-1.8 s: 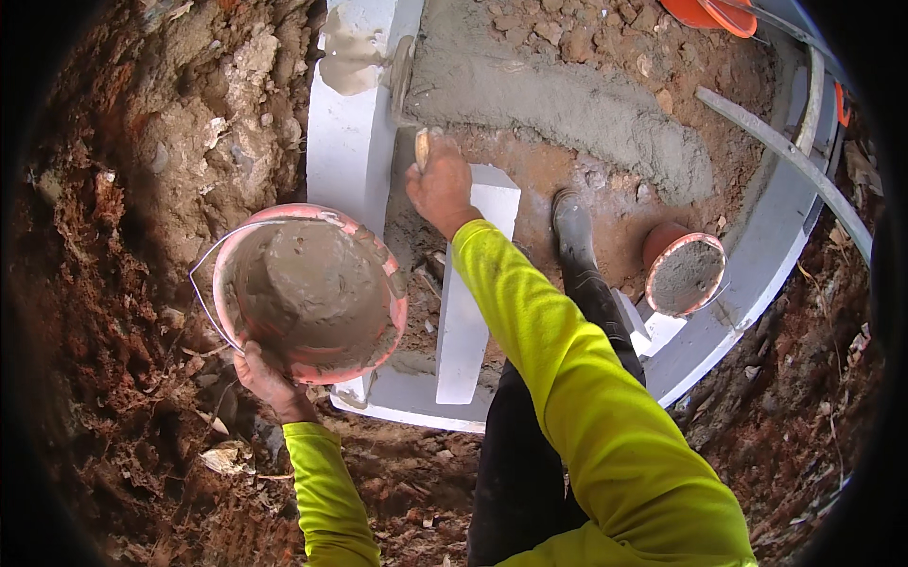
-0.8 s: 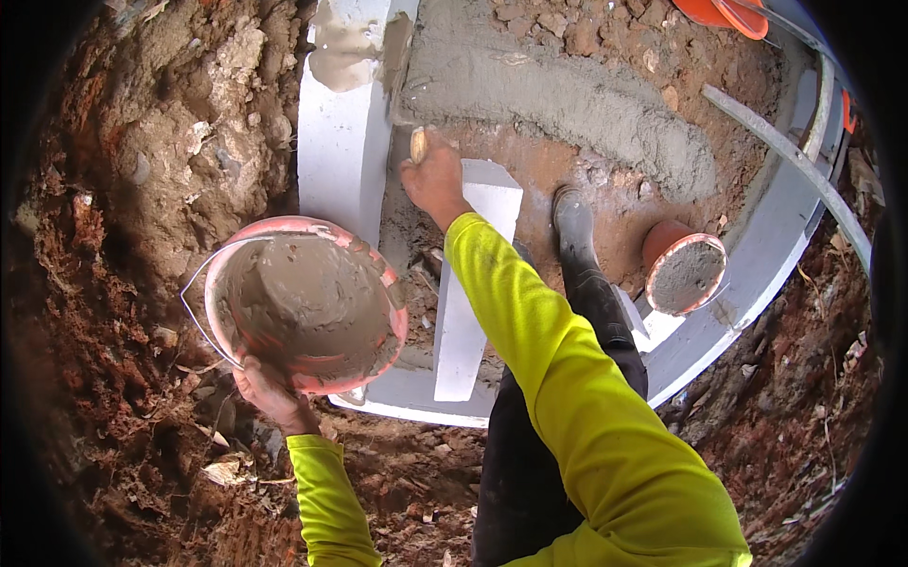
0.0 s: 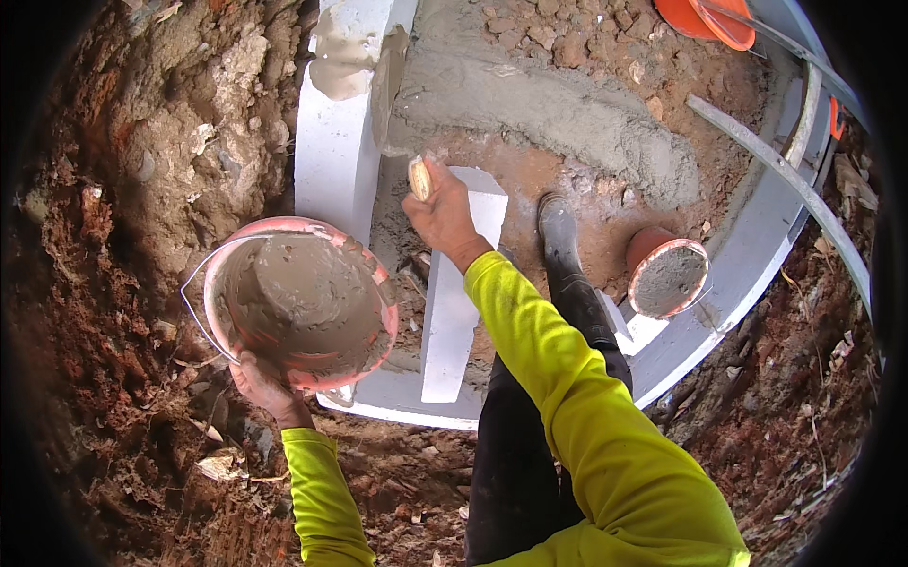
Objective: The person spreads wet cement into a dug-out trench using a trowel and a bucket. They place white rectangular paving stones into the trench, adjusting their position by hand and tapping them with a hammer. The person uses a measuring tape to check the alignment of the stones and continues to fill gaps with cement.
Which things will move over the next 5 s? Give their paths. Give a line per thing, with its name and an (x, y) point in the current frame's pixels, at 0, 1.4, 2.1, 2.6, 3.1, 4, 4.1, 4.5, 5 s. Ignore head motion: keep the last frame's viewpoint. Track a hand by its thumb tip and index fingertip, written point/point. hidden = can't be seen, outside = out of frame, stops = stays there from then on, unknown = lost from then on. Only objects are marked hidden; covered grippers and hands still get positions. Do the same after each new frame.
wooden-handled trowel: (406, 156) (388, 205) (348, 331) stops
long white block: (458, 288) (458, 288) (458, 288) (458, 288) (469, 283) (692, 274) (685, 247) (623, 158) (576, 133)
left hand: (247, 356)/(243, 341) (258, 352)/(255, 338) (273, 358)/(284, 356) (464, 367)/(410, 348) (464, 357)/(425, 340) (628, 317)/(694, 270) (628, 276)/(700, 233) (559, 171)/(642, 129) (513, 142)/(590, 101)
right hand: (408, 196)/(418, 163) (414, 255)/(415, 204) (395, 375)/(377, 331) (462, 295)/(433, 290) (460, 300)/(437, 299) (740, 329)/(757, 260) (733, 310)/(753, 238) (675, 242)/(697, 167) (645, 216)/(658, 138)

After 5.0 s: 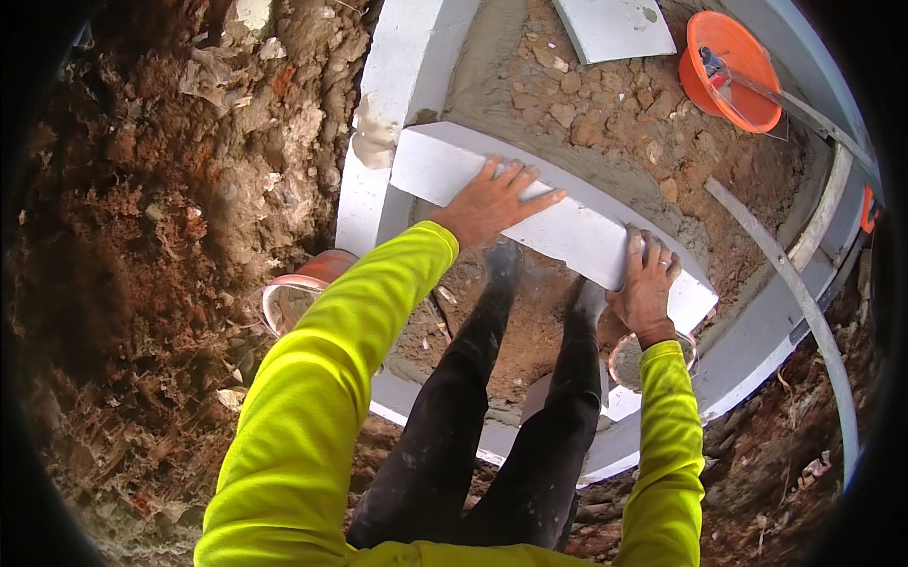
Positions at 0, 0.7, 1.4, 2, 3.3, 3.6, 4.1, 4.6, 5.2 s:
long white block: (556, 215) (552, 207) (557, 211) (548, 210) (558, 190) (557, 172) (563, 199) (563, 199) (543, 202)
red claw hammer: (437, 315) (437, 315) (437, 315) (437, 315) (437, 315) (438, 313) (476, 348) (578, 420) (709, 374)
left hand: (500, 218)/(564, 191) (498, 222)/(556, 188) (493, 230)/(552, 187) (487, 195)/(483, 149) (452, 316)/(443, 310) (447, 322)/(437, 325) (475, 356)/(464, 340) (556, 430)/(590, 402) (475, 183)/(402, 157)
right hand: (616, 296)/(636, 226) (612, 289)/(628, 218) (609, 281)/(622, 213) (612, 285)/(625, 218) (614, 268)/(634, 203) (614, 269)/(641, 207) (603, 319)/(629, 287) (568, 462)/(574, 427) (683, 380)/(690, 374)

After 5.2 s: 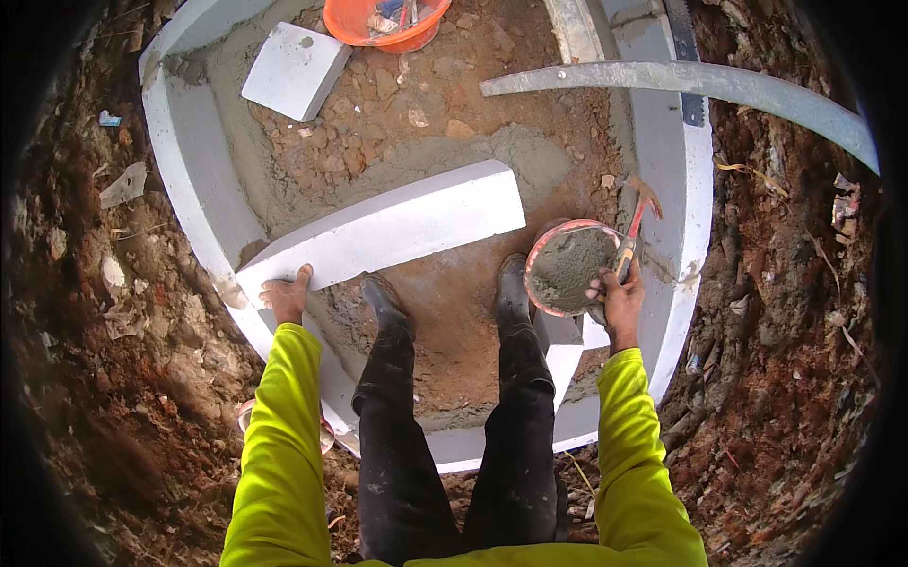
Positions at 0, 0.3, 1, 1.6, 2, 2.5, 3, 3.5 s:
long white block: (386, 230) (379, 233) (392, 230) (388, 233) (379, 226) (361, 224) stops
red claw hammer: (631, 238) (550, 231) (558, 227) (570, 219) (267, 305) (263, 297) (263, 312) (254, 305)
left hand: (309, 266)/(260, 285) (305, 273)/(257, 292) (318, 262)/(268, 281) (323, 259)/(272, 283) (322, 256)/(296, 281) (322, 262)/(329, 264) stops
right hand: (602, 268)/(610, 255) (549, 268)/(559, 243) (563, 268)/(574, 233) (560, 283)/(583, 246) (317, 301)/(296, 281) (292, 284)/(275, 273) (287, 286)/(269, 280) (285, 287)/(267, 281)

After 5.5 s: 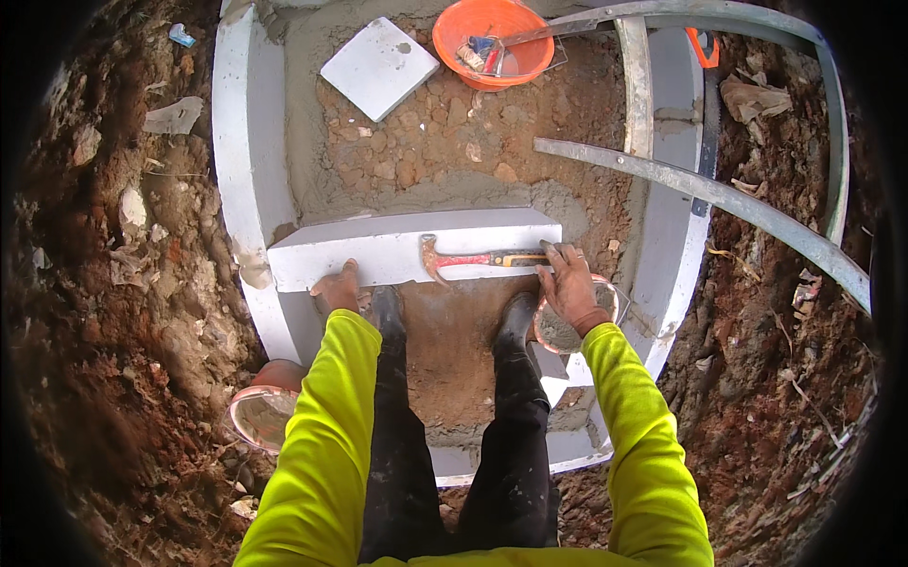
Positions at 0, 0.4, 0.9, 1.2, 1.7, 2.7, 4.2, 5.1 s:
long white block: (414, 247) (381, 247) stops
red claw hammer: (480, 258) (483, 260) (483, 260) (483, 260) (483, 260) (483, 260) (460, 198) (348, 203)
steel nail: hidden hidden hidden hidden hidden (368, 280) (274, 275) (275, 267)
steel nail: hidden hidden hidden hidden hidden (394, 246) (305, 260) (305, 260)
left hand: (354, 260)/(316, 296) (352, 269)/(319, 291) (350, 278)/(315, 302) (352, 280)/(316, 300) (353, 284)/(317, 297) (377, 286)/(371, 269) (278, 268)/(271, 267) (278, 263)/(274, 260)
right hand: (542, 271)/(545, 245) (510, 108)/(504, 75) (481, 73)/(479, 75) (466, 71)/(469, 69) (478, 72)/(480, 69) (376, 278)/(369, 271) (459, 245)/(466, 238) (371, 216)/(371, 201)

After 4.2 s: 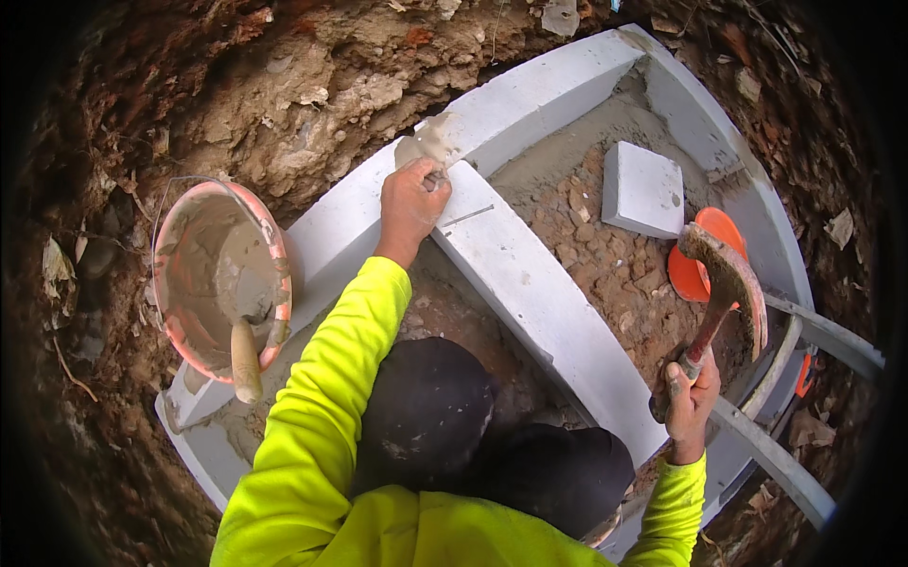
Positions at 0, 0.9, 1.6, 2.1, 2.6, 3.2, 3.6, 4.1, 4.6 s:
red claw hammer: (707, 326) (583, 229) (519, 224) (510, 214) (516, 216) (517, 205) (522, 207) (507, 197) (505, 189)
steel nail: (433, 180) (450, 176) (462, 186) (461, 182) (465, 182) (465, 182) (465, 182) hidden hidden
left hand: (443, 182)/(439, 172) (454, 179)/(456, 172) (459, 188)/(464, 175) (457, 186)/(465, 175) (468, 224)/(464, 215) (464, 220)/(461, 212) (459, 219)/(455, 209) stops
right hand: (669, 363)/(674, 363) (596, 261)/(605, 252) (543, 232)/(555, 227) (541, 228)/(551, 222) (544, 225)/(550, 219) (543, 220)/(550, 212) (540, 218)/(549, 211) (532, 208)/(545, 204) (528, 200)/(544, 200)

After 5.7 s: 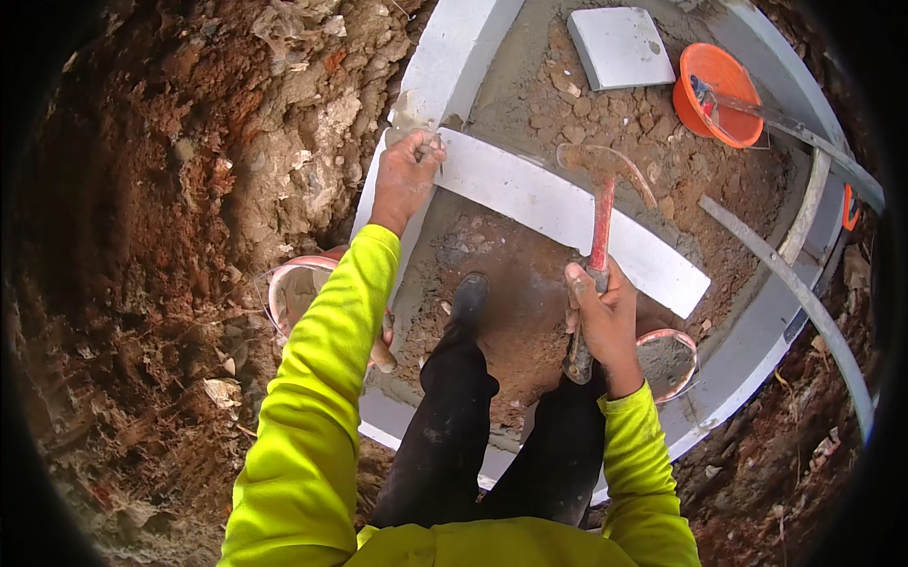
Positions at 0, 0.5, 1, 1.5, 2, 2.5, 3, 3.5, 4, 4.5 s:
red claw hammer: (600, 241) (490, 262) (471, 230) (467, 224) (463, 223) (461, 222) (458, 223) (451, 218) stops
steel nail: (430, 146) (449, 158) (450, 159) (449, 152) (445, 160) (446, 162) (444, 166) stops
left hand: (441, 155)/(441, 150) (450, 161)/(457, 157) (447, 162)/(457, 157) (446, 153)/(451, 146) (440, 162)/(448, 154) (443, 165)/(450, 157) (443, 164)/(450, 157) (434, 174)/(425, 116) (433, 177)/(410, 118) (433, 180)/(412, 120)
right hand: (570, 267)/(575, 275) (463, 276)/(462, 285) (447, 246)/(448, 252) (443, 244)/(447, 247) (439, 241)/(448, 246) (441, 239)/(444, 247) (441, 241)/(441, 247) (439, 237)/(435, 247) (433, 234)/(432, 244) (432, 234)/(441, 241)

